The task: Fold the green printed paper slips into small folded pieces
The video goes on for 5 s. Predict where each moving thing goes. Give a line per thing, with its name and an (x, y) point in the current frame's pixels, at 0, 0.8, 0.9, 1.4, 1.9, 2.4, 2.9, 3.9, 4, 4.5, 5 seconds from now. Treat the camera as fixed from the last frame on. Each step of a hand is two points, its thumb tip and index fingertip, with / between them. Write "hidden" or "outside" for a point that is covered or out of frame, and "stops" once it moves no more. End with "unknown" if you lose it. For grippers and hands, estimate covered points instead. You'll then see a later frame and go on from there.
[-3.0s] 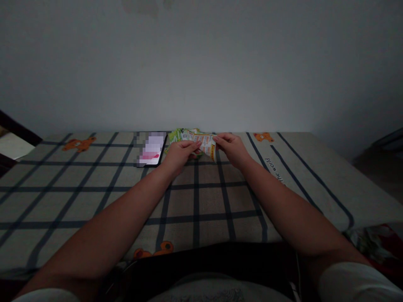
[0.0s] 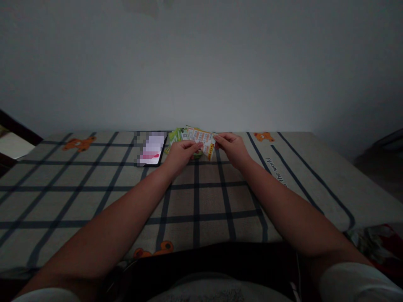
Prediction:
green and white printed paper slip: (204, 141) (205, 138) (207, 136) (208, 135) (210, 133) (211, 132) (211, 132) (203, 143) stops
left hand: (204, 144)/(201, 150) (201, 140)/(200, 147) (202, 141)/(201, 147) (204, 143)/(202, 149) (205, 145)/(204, 147) (206, 147)/(205, 147) (204, 146)/(204, 145) (200, 141)/(199, 145) stops

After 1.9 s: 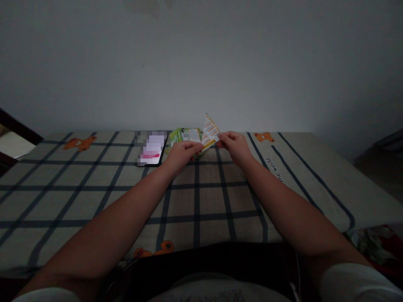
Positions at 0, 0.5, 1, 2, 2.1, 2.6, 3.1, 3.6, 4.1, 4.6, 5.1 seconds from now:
green and white printed paper slip: (210, 133) (211, 132) (211, 132) (204, 143) (203, 143) (203, 145) (203, 145) (202, 146) (202, 147) (202, 149) (204, 143)
left hand: (205, 145)/(204, 147) (206, 147)/(205, 147) (204, 146)/(204, 145) (200, 141)/(199, 145) (201, 141)/(199, 144) (201, 141)/(198, 145) (200, 139)/(199, 142) (198, 137)/(196, 140) (191, 134)/(191, 135) (186, 133)/(189, 135) (202, 142)/(200, 146)
right hand: (217, 134)/(218, 139) (218, 133)/(220, 138) (219, 133)/(221, 137) (212, 140)/(211, 145) (212, 140)/(211, 144) (211, 142)/(211, 145) (211, 141)/(210, 143) (211, 141)/(210, 145) (210, 142)/(210, 145) (210, 142)/(210, 146) (213, 139)/(211, 140)

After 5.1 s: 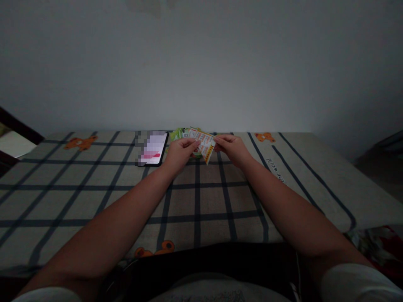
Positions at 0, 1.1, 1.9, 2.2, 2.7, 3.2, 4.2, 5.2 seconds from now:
green and white printed paper slip: (205, 143) (206, 137) (205, 135) (206, 133) (206, 132) (207, 130) (205, 136) (204, 135)
left hand: (203, 142)/(200, 146) (205, 144)/(204, 147) (205, 145)/(203, 147) (207, 148)/(205, 149) (208, 151)/(206, 151) (209, 152)/(206, 150) (206, 148)/(201, 135) (190, 133)/(189, 136)
right hand: (214, 139)/(212, 140) (212, 140)/(214, 144) (208, 146)/(208, 149) (208, 147)/(209, 148) (207, 148)/(208, 149) (210, 143)/(211, 146) (209, 143)/(211, 145) (219, 136)/(219, 134)

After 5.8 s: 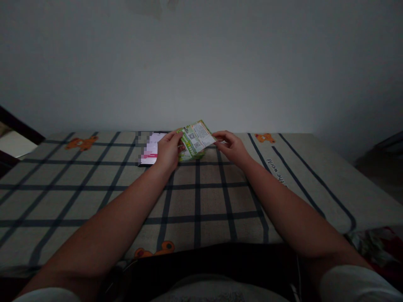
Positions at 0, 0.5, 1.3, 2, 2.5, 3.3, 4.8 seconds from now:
green and white printed paper slip: (197, 138) (195, 145) (207, 133) (211, 139) (207, 147) (207, 154) (207, 152)
left hand: (183, 132)/(184, 131) (190, 135)/(187, 129) (199, 145)/(200, 141) (198, 138)/(197, 131) (206, 147)/(205, 148) stops
right hand: (214, 144)/(212, 137) (209, 152)/(208, 140) (218, 136)/(217, 138) (219, 135)/(226, 131) (213, 139)/(212, 136) (210, 145)/(213, 149) (212, 140)/(214, 144)

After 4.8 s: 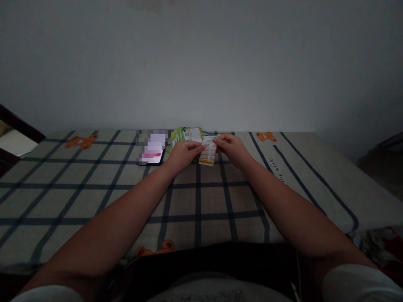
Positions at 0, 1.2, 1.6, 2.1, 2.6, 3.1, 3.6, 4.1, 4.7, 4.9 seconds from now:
green and white printed paper slip: (208, 151) (205, 145) (208, 140) (206, 139) (204, 137) (207, 141) (207, 144) (208, 147) (207, 151) (209, 151)
left hand: (208, 147)/(207, 149) (204, 140)/(202, 142) (205, 143)/(204, 145) (204, 142)/(201, 147) (201, 141)/(199, 144) (203, 144)/(202, 146) (205, 143)/(203, 145) (205, 144)/(203, 145) (206, 146)/(206, 147) (207, 148)/(207, 147)
right hand: (213, 139)/(215, 143) (208, 146)/(210, 149) (210, 143)/(214, 148) (209, 145)/(211, 148) (209, 147)/(211, 148) (209, 144)/(212, 149) (209, 147)/(213, 151) (210, 145)/(214, 148) (213, 141)/(214, 144) (213, 140)/(216, 144)

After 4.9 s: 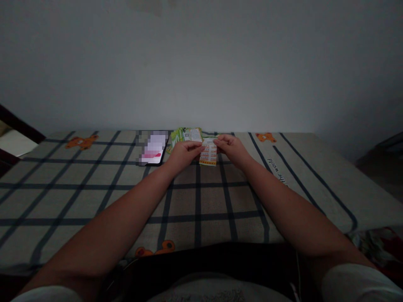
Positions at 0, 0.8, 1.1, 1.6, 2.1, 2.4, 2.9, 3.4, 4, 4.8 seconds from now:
green and white printed paper slip: (209, 152) (202, 140) (208, 141) (207, 143) (207, 145) (206, 150) (204, 147) (206, 145) (207, 146) (205, 151)
left hand: (207, 149)/(206, 148) (201, 143)/(199, 142) (205, 146)/(205, 145) (208, 148)/(204, 151) (208, 150)/(202, 152) (205, 146)/(204, 147) (203, 144)/(204, 147) (202, 143)/(201, 145) (203, 146)/(201, 147) (205, 146)/(204, 149)
right hand: (213, 141)/(216, 144) (208, 150)/(207, 148) (211, 143)/(213, 143) (210, 144)/(212, 137) (210, 145)/(210, 146) (207, 148)/(209, 148) (208, 149)/(209, 149) (209, 145)/(213, 143) (211, 142)/(210, 145) (209, 146)/(210, 150)

